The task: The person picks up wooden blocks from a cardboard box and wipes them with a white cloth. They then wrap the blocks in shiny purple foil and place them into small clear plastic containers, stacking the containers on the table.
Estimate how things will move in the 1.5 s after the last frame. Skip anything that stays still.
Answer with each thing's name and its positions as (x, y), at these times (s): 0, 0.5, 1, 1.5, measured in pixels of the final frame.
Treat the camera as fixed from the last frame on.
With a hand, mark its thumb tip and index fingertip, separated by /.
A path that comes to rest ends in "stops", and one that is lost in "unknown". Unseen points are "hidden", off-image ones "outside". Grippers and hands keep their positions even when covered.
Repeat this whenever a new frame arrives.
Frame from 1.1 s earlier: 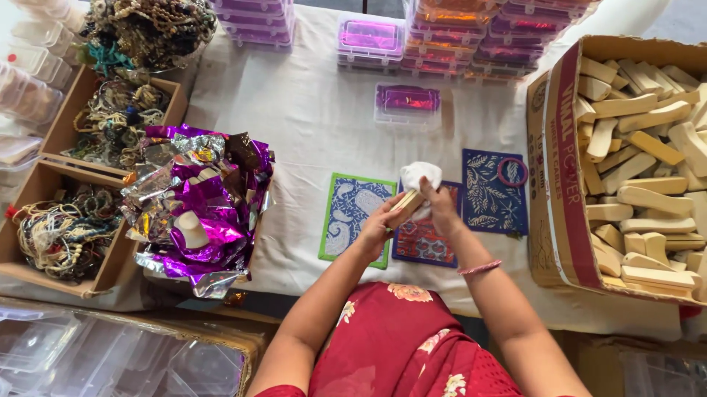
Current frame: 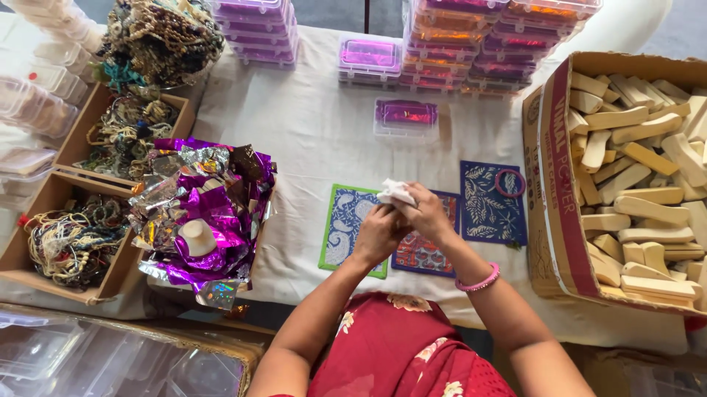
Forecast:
pale wooden block: (394, 210) (399, 215) (392, 223) (369, 215)
white cloth: (395, 193) (411, 192) (403, 187) (394, 218)
left hand: (412, 226)/(403, 206) (408, 223)/(402, 199) (385, 201)/(394, 190) (367, 202)/(361, 188)
right hand: (395, 200)/(397, 188) (411, 191)/(406, 188) (396, 197)/(419, 170) (400, 231)/(386, 216)

